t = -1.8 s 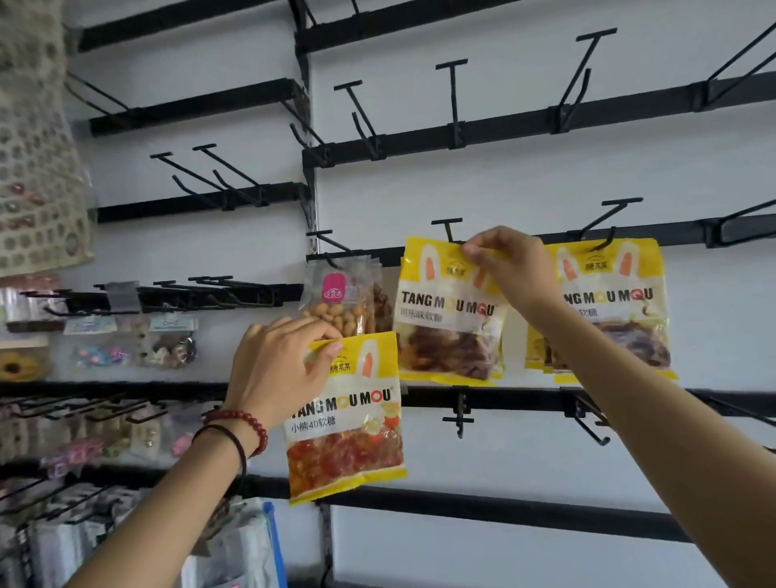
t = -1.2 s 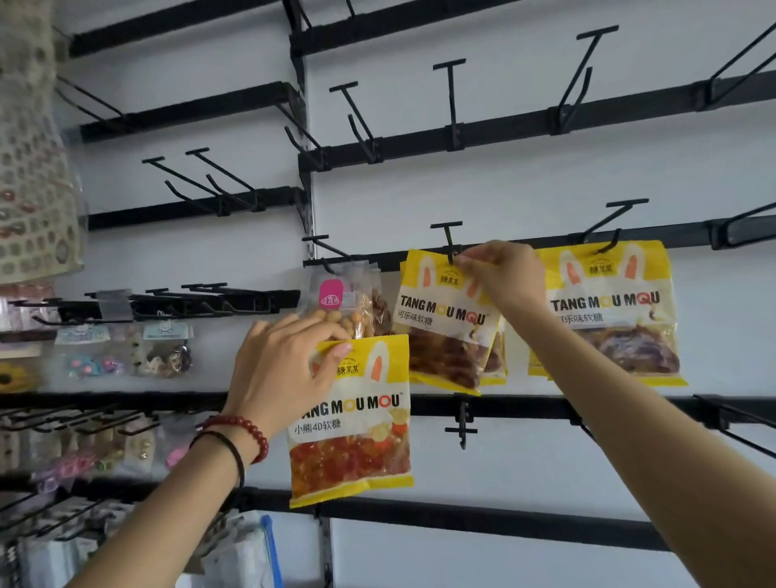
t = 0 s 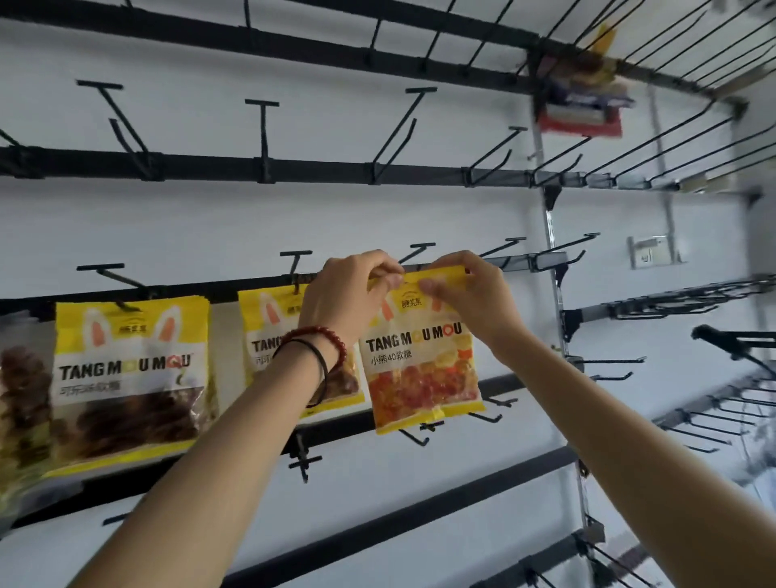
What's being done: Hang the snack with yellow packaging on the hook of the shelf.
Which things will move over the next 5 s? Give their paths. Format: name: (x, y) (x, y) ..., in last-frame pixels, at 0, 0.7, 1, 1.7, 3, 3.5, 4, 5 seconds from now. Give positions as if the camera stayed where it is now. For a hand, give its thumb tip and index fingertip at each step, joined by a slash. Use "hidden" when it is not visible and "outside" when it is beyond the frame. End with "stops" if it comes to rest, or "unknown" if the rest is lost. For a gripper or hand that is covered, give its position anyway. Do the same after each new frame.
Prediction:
yellow bear gummy bag: (420, 349) (432, 320) (413, 329) (416, 314) stops
left hand: (398, 271)/(403, 271) (414, 253)/(412, 256) (405, 272)/(402, 264) (321, 315)/(311, 320) unknown
right hand: (421, 281)/(429, 269) (432, 259)/(444, 250) (426, 282)/(439, 264) (346, 321)/(353, 312) outside unknown

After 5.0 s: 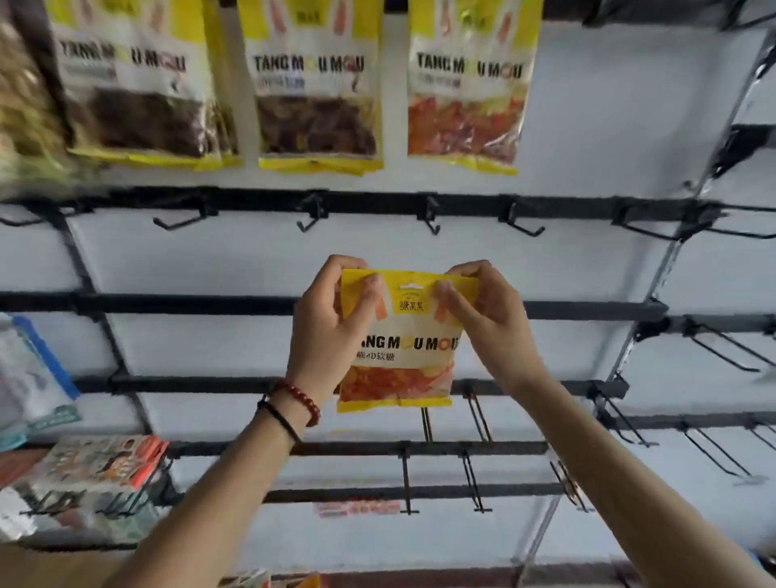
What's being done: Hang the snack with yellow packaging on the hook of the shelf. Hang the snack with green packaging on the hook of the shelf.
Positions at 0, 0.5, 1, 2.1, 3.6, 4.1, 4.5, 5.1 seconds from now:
yellow bear gummy bag: (403, 341) (460, 134) (483, 52) (464, 82) hidden hidden hidden hidden
left hand: (381, 275)/(372, 278) (453, 5)/(442, 22) outside (439, 40)/(429, 18) outside outside outside outside
right hand: (439, 284)/(444, 288) (509, 19)/(518, 33) outside (495, 38)/(510, 10) (217, 587)/(240, 568) outside outside outside

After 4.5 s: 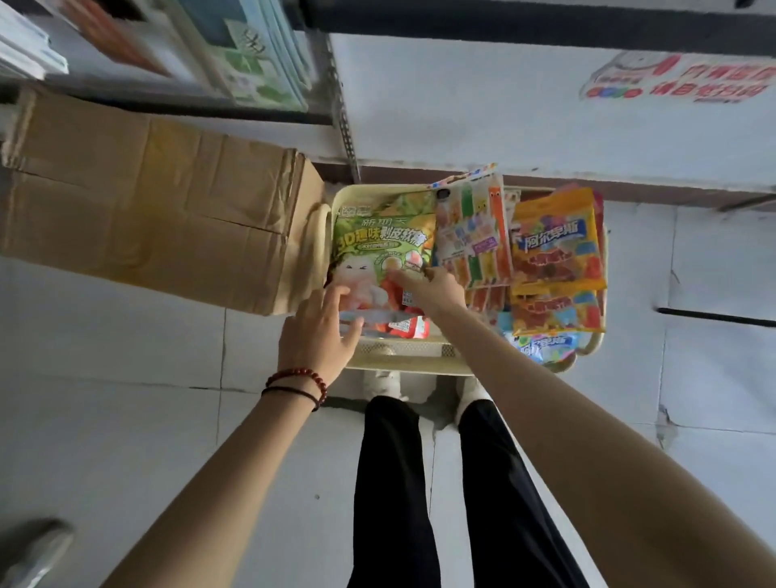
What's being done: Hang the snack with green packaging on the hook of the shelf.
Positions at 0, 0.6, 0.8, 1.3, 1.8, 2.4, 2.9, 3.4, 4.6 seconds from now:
green peelable gummy pouch: (382, 261) (487, 263) (502, 282) (497, 297) (495, 294) (531, 310) hidden hidden hidden
green peelable gummy pouch: hidden (385, 270) (386, 271) (406, 317) (411, 315) (414, 353) hidden hidden hidden
left hand: (358, 315)/(345, 291) (384, 276)/(357, 248) (404, 294)/(352, 246) (435, 336)/(389, 281) (427, 309)/(398, 245) (424, 315)/(404, 306) unknown
right hand: (386, 264)/(417, 280) (495, 295)/(532, 275) (511, 319)/(546, 279) (497, 274)/(533, 225) (486, 254)/(506, 211) (534, 266)/(537, 264) unknown

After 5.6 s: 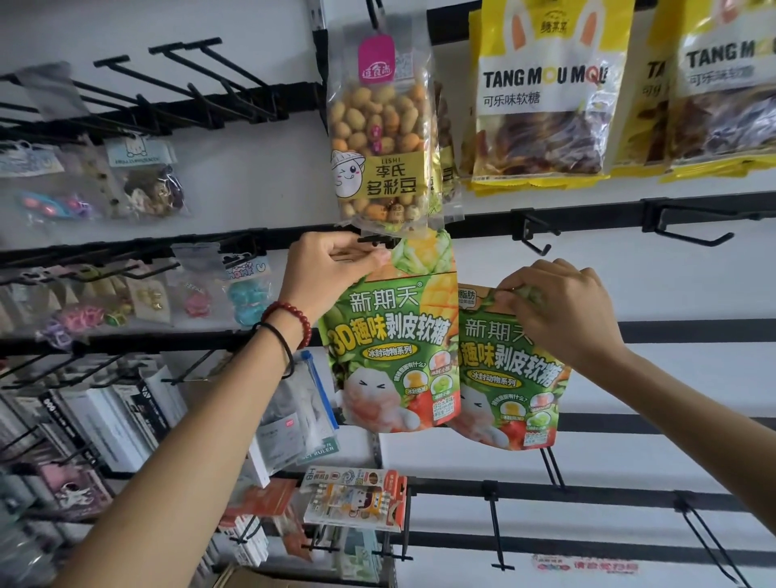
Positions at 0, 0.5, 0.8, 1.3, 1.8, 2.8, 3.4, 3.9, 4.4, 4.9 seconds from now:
green peelable gummy pouch: (506, 367) (518, 362) (545, 367) (452, 385) (370, 342) (383, 339) (398, 328) (401, 328) (401, 328) hidden
green peelable gummy pouch: (394, 333) (397, 333) (408, 315) (386, 300) hidden hidden hidden hidden hidden hidden
left hand: (390, 253)/(379, 248) (401, 261)/(389, 248) (409, 260)/(392, 246) (366, 277)/(366, 276) (339, 259)/(324, 261) (343, 250)/(328, 252) (366, 254)/(347, 257) (380, 345)/(362, 331) (397, 569)/(386, 563) outside
right hand: (501, 291)/(501, 291) (521, 288)/(521, 286) (552, 292)/(551, 290) (453, 297)/(450, 295) (385, 256)/(386, 244) (400, 250)/(417, 263) (413, 248)/(435, 248) (430, 328)/(454, 304) (444, 560)/(446, 533) outside

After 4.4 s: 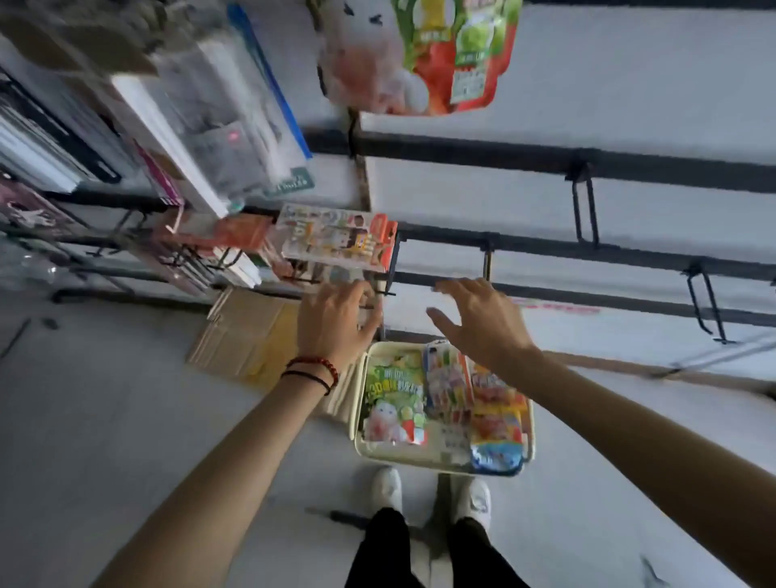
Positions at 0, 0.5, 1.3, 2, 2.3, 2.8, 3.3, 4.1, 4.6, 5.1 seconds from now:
green peelable gummy pouch: (394, 400) (394, 400) (394, 400) (394, 400) (400, 413) (397, 414) (399, 415) (399, 422) stops
green peelable gummy pouch: hidden hidden hidden hidden hidden hidden (401, 365) (401, 365) (397, 382) (399, 381)
left hand: (377, 306)/(367, 300) (375, 395)/(368, 386) (398, 380)/(392, 369) (403, 367)/(394, 356) (397, 371)/(394, 371) (392, 357)/(393, 356) (399, 362)/(390, 352) (394, 368)/(385, 363) (395, 372)/(384, 368) (392, 375)/(389, 376)
right hand: (429, 302)/(435, 279) (439, 396)/(445, 385) (409, 403)/(426, 392) (414, 404)/(426, 392) (418, 400)/(425, 380) (406, 377)/(402, 361) (412, 384)/(408, 363) (410, 389)/(405, 369) (398, 389)/(404, 377) (399, 399)/(401, 391)

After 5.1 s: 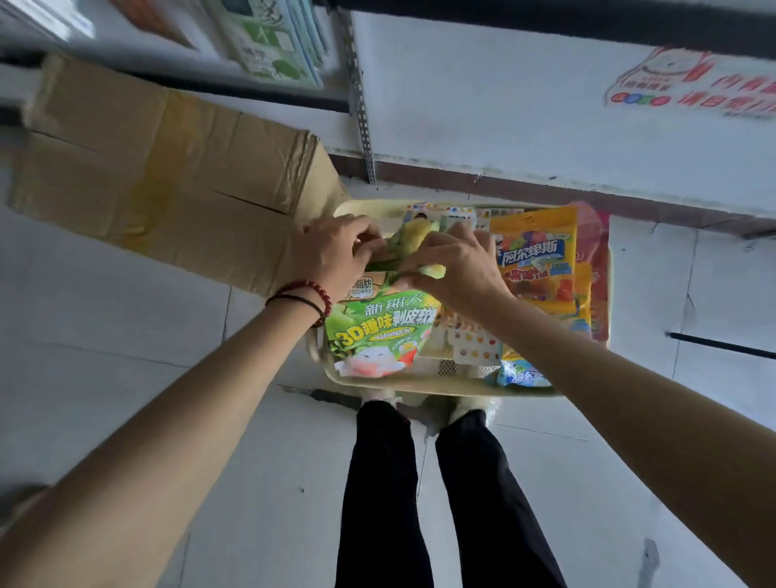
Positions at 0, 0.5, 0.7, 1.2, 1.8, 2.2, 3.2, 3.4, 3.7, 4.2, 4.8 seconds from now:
green peelable gummy pouch: (381, 323) (473, 274) hidden hidden hidden hidden hidden hidden hidden hidden hidden
green peelable gummy pouch: (394, 246) (263, 217) hidden hidden hidden hidden hidden hidden hidden hidden hidden
left hand: (382, 234)/(376, 234) (269, 90)/(248, 104) unknown
right hand: (395, 280)/(398, 263) (517, 223)/(521, 186) unknown

